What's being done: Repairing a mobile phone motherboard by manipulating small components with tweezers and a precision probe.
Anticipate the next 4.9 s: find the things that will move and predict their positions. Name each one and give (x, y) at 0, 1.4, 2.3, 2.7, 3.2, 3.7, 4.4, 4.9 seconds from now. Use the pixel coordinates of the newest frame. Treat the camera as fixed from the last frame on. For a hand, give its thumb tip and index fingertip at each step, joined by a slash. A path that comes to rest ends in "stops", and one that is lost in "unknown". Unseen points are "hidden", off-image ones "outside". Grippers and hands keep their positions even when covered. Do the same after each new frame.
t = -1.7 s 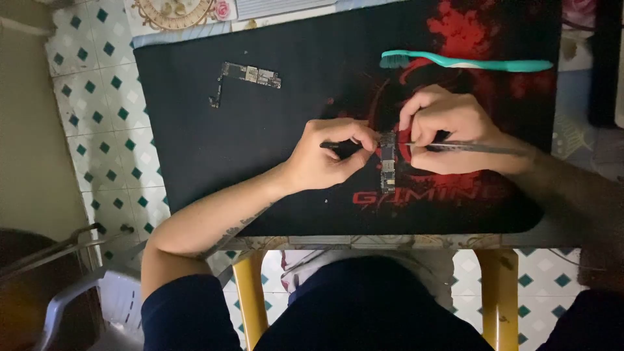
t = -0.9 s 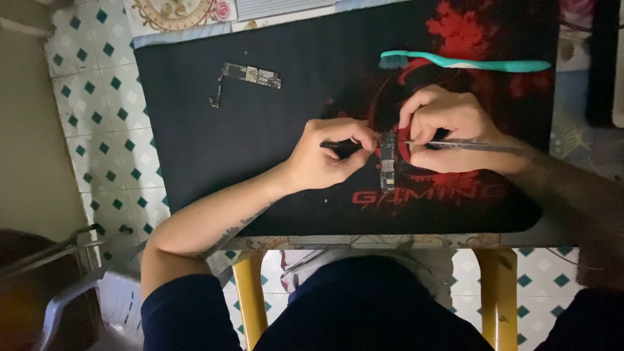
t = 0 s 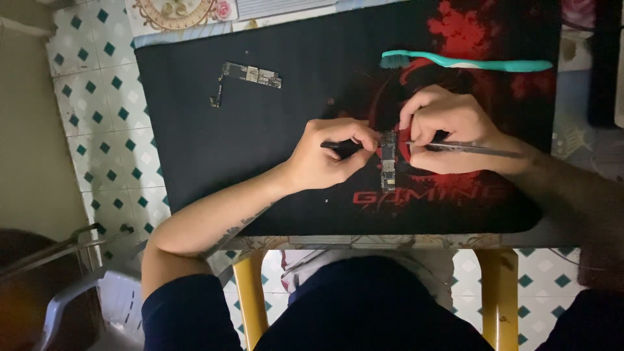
silver metal tweezers: (464, 148) (454, 129) (437, 140) (431, 146) (427, 152) (428, 148) (466, 129) (464, 136)
thin black precision probe: (347, 144) (346, 146) (337, 148) (340, 151) (342, 152) (335, 152) (339, 146) (347, 153)
right hand: (412, 140)/(421, 150) (397, 130)/(396, 121) (391, 126)/(389, 124) (389, 132)/(388, 130) (391, 129)/(394, 136) (390, 126)/(394, 131) (415, 108)/(408, 112) (409, 138)/(417, 146)

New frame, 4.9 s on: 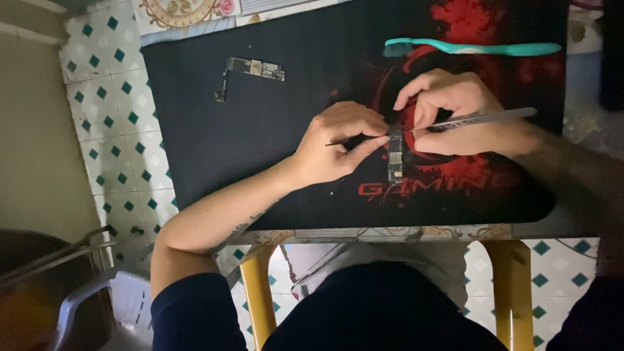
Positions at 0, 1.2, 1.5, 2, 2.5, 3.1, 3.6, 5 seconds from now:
silver metal tweezers: (472, 120) (457, 155) (458, 135) (464, 143) (464, 147) stops

